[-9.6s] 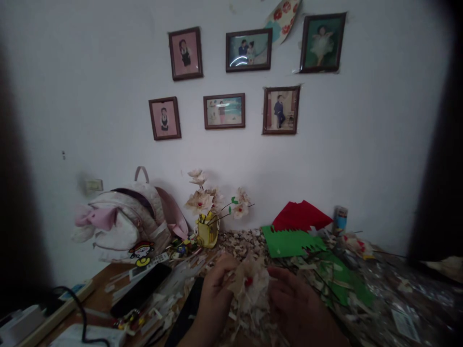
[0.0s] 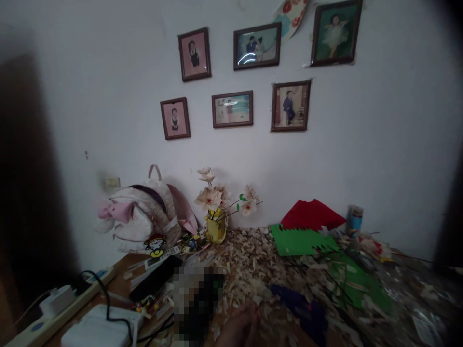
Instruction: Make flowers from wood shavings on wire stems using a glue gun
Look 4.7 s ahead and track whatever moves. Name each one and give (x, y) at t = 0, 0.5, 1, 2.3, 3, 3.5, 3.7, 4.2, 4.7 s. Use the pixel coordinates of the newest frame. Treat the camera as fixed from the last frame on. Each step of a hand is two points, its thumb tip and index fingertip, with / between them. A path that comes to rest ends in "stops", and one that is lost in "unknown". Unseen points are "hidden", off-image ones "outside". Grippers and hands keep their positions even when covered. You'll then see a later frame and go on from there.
wood-shaving flower with red center on wire stem: hidden (249, 286) (252, 281) (254, 241) (257, 249) (263, 253) (264, 254) (263, 259) (261, 258)

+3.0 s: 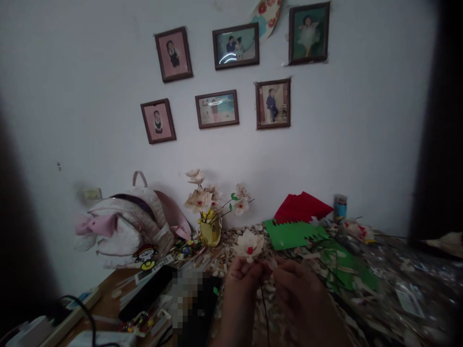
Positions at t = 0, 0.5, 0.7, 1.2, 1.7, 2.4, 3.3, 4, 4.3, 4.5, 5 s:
wood-shaving flower with red center on wire stem: (250, 248) (257, 251) (258, 253) (257, 257) (255, 257) (253, 256) (255, 262) (258, 271) (259, 268) stops
left hand: (264, 266)/(257, 263) (269, 266)/(264, 259) (269, 267)/(263, 259) (268, 272)/(261, 262) (260, 267)/(255, 259) (255, 261)/(251, 259) (249, 265)/(248, 262) (243, 262)/(250, 264) (243, 263)/(250, 264) (243, 263)/(251, 264) (251, 265)/(257, 267)
right hand: (272, 270)/(278, 277) (271, 261)/(275, 269) (273, 261)/(277, 269) (275, 262)/(278, 269) (271, 262)/(273, 268) (271, 267)/(272, 268) (283, 257)/(278, 267) (271, 257)/(271, 270) (271, 258)/(269, 265) (271, 259)/(269, 266) (276, 259)/(273, 274)

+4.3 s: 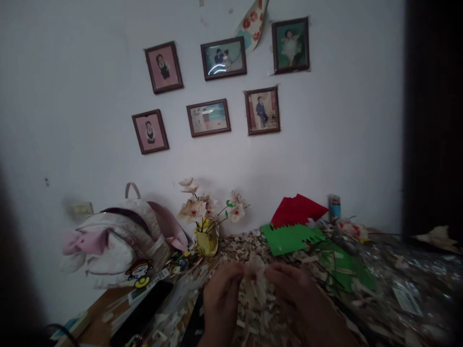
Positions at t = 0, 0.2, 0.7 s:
right hand: (265, 267)/(264, 275) (265, 268)/(264, 276) (269, 268)/(268, 284)

